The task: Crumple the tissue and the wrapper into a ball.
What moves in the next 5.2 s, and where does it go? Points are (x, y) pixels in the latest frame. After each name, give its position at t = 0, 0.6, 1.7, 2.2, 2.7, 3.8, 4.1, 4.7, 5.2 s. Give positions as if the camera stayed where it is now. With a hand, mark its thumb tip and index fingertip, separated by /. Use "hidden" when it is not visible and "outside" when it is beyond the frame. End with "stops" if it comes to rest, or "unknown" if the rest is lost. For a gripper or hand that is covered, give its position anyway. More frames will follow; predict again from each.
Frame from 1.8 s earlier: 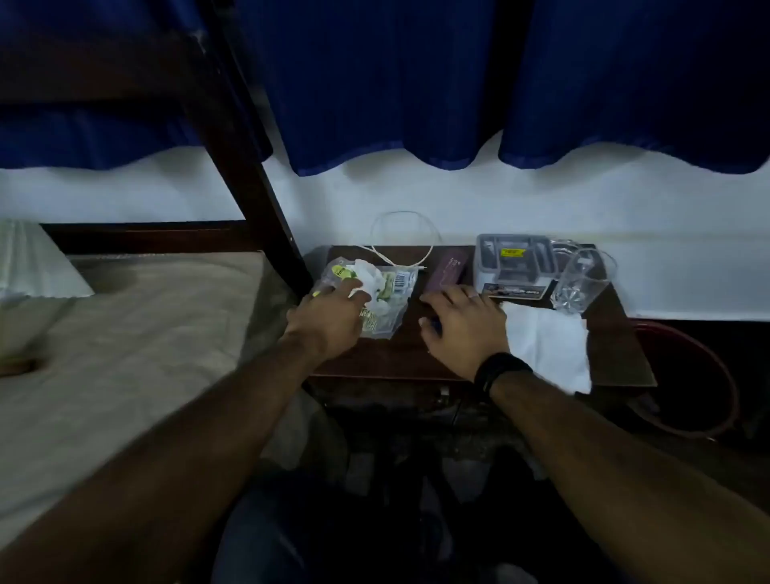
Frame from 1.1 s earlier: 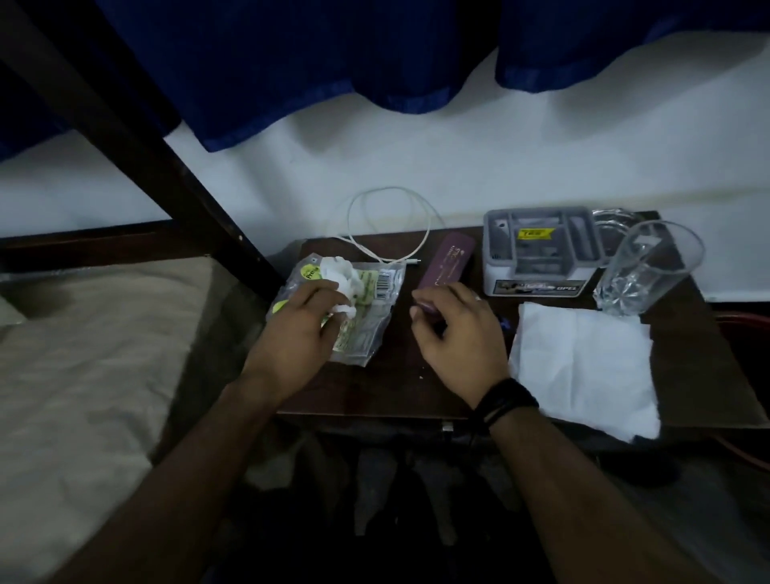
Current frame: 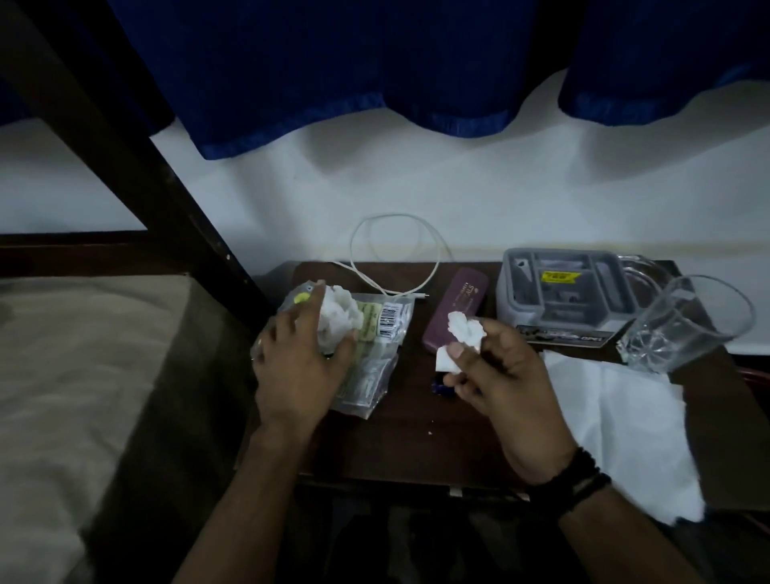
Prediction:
small crumpled white paper: (463, 335) (455, 342) (454, 342) (456, 331) (471, 326) (477, 330) (469, 356) (477, 335) (440, 355)
crumpled white tissue: (338, 315) (341, 316) (398, 340) (424, 352) (428, 342) (435, 330) (450, 336) (456, 332) (441, 340)
left hand: (354, 334)/(322, 291) (327, 324)/(328, 321) (387, 347)/(374, 346) (385, 325)/(392, 339) (411, 336)/(421, 333) (419, 357)/(416, 327) (422, 366)/(440, 333) (410, 317)/(403, 318) (433, 336)/(433, 329)
right hand: (453, 346)/(451, 325) (450, 355)/(444, 343) (449, 351)/(449, 343) (453, 353)/(446, 348) (463, 339)/(460, 322) (481, 331)/(490, 326) (465, 344)/(464, 314) (473, 335)/(474, 306) (449, 348)/(430, 332)

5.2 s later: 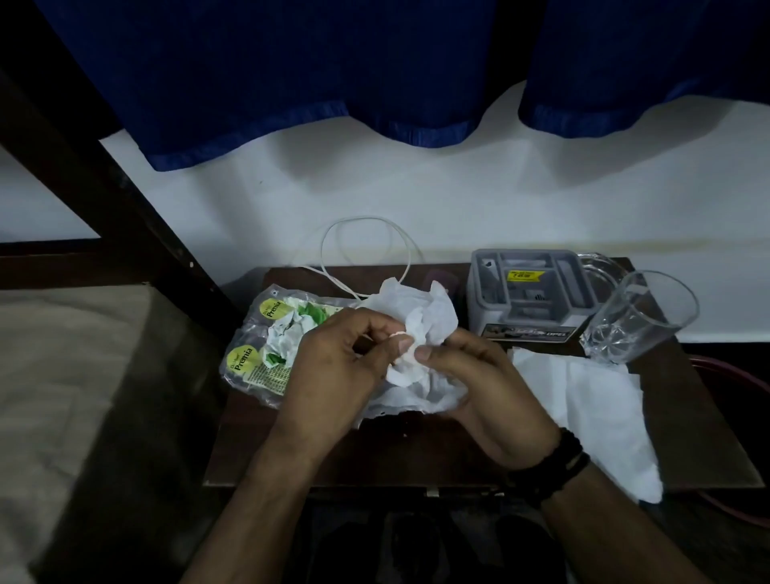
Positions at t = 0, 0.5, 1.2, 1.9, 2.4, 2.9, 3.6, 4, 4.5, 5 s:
small crumpled white paper: (411, 359) (449, 328) (434, 333) hidden hidden hidden hidden hidden hidden hidden
crumpled white tissue: (413, 343) (432, 324) (418, 328) (418, 333) (404, 357) (396, 344) (462, 387) (406, 346) (452, 355) (452, 374)
green and white wrapper: (290, 334) (292, 332) (340, 284) (423, 336) (406, 360) (416, 332) hidden hidden (471, 329) hidden
left hand: (404, 339)/(404, 333) (274, 331)/(272, 315) (341, 318)/(337, 304) (412, 336)/(381, 301) (383, 357)/(388, 326) (376, 358)/(392, 337) (473, 410)/(452, 388) (427, 359)/(412, 355) (410, 360)/(418, 341) (379, 419)/(347, 350)
right hand: (420, 351)/(401, 336) (451, 322)/(448, 319) (434, 333)/(427, 310) (435, 339)/(421, 309) (417, 360)/(397, 333) (394, 373)/(411, 282) (478, 297)/(453, 322) (365, 394)/(375, 341) (436, 344)/(435, 323) (428, 319)/(482, 366)

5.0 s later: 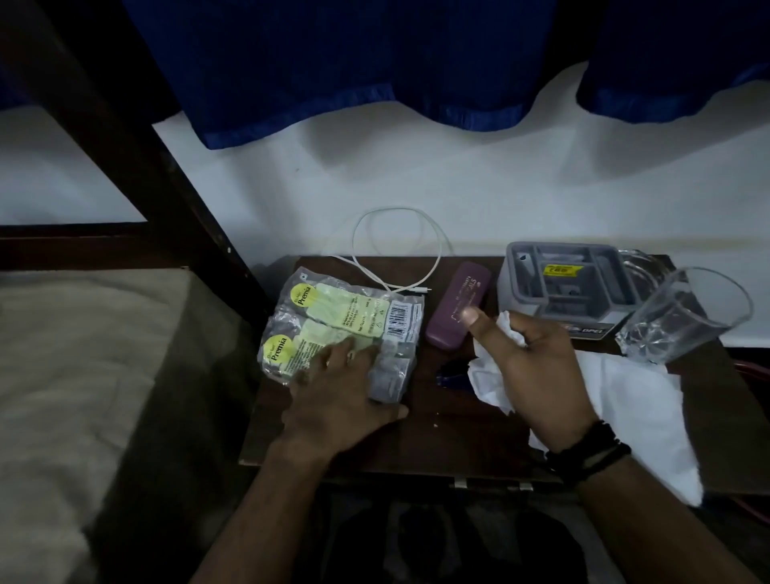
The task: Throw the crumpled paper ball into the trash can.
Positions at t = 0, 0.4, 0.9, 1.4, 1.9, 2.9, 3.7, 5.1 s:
crumpled white tissue: (492, 365) (506, 345) (484, 336) (520, 357) (504, 359) (380, 290) (474, 342) hidden
clear plastic packaging with yellow labels: (343, 334) (346, 285) (400, 292) (514, 277) (453, 318) (404, 298) (510, 334) (507, 351)
left hand: (411, 408)/(378, 339) (355, 324)/(343, 310) (414, 353)/(434, 347) (440, 373)/(468, 331) (435, 340)/(428, 310) (386, 309)/(387, 297) (483, 355)/(453, 287) (493, 333)/(449, 305)
right hand: (469, 309)/(523, 358) (521, 271)/(515, 347) (461, 317)/(457, 280) (509, 324)/(517, 340) (492, 286)/(459, 285) (535, 280)/(543, 242) (487, 330)/(474, 300) (486, 318)/(481, 288)

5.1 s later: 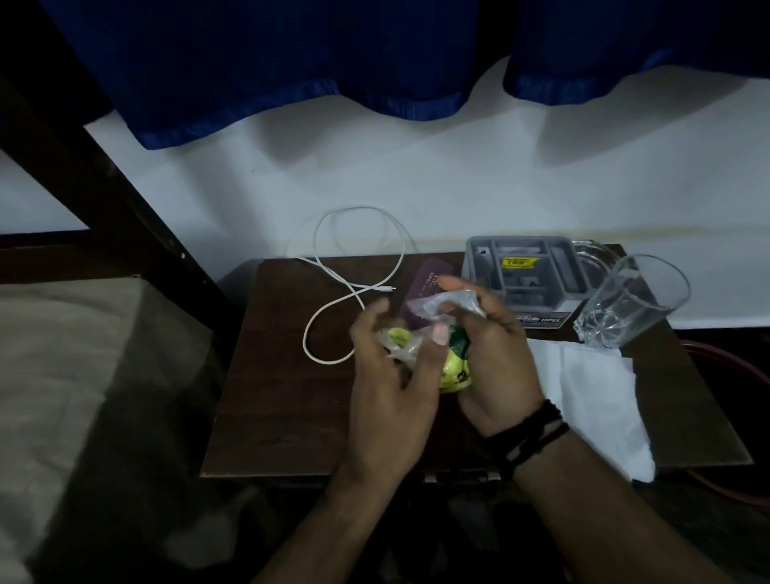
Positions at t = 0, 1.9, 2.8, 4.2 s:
clear plastic packaging with yellow labels: (438, 343) (461, 359) (531, 410) (755, 437)
left hand: (444, 327)/(404, 301) (460, 365)/(470, 324) (569, 490)/(578, 424) outside
right hand: (444, 313)/(437, 283) (459, 298)/(441, 319) (579, 354)/(527, 373) outside

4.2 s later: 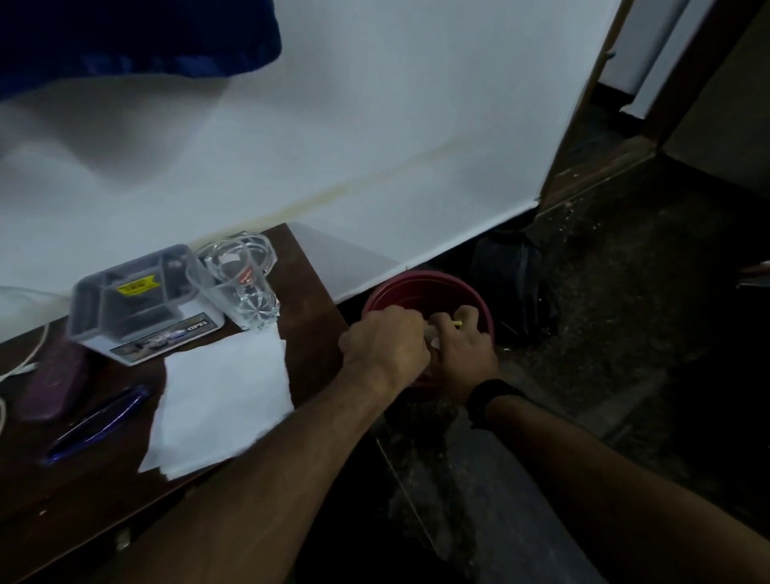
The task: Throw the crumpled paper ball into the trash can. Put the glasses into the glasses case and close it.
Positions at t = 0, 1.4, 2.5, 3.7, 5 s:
clear plastic packaging with yellow labels: (437, 334) (427, 347) stops
purple glasses case: (55, 377) (55, 377) (55, 377) outside outside
left hand: (422, 327)/(414, 331) (55, 470)/(96, 441) outside outside outside
right hand: (425, 340)/(434, 322) (107, 480)/(106, 399) (15, 418)/(16, 402) outside outside

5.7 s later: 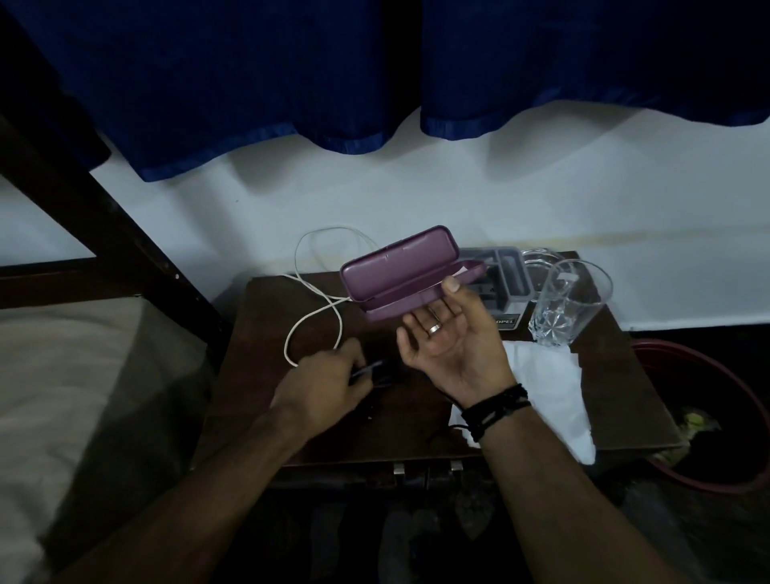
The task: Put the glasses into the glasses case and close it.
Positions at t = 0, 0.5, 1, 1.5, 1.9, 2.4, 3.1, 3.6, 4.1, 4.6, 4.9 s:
purple glasses case: (407, 281) (398, 285) (403, 286) (404, 287) (404, 287) (404, 285) (405, 291) (407, 293) (403, 295) (382, 339) (388, 328)
blue-framed glasses: (377, 372) (318, 212) (402, 284) (403, 281) (421, 287) (428, 285) hidden hidden hidden hidden hidden
left hand: (370, 375)/(360, 365) (298, 240)/(295, 241) (381, 293)/(380, 283) (381, 300)/(379, 285) (392, 298)/(405, 277) (404, 299)/(407, 268) (399, 313)/(399, 276) (402, 321)/(399, 269) (402, 316)/(401, 282) (391, 347)/(367, 309) (390, 332)/(376, 311)
right hand: (441, 281)/(430, 293) (426, 297)/(412, 291) (418, 306)/(391, 292) (420, 305)/(393, 292) (416, 306)/(393, 292) (417, 305)/(395, 293) (409, 294)/(399, 290) (413, 293)/(406, 289) (411, 292)/(396, 295) (392, 317)/(374, 330) (385, 319)/(383, 327)

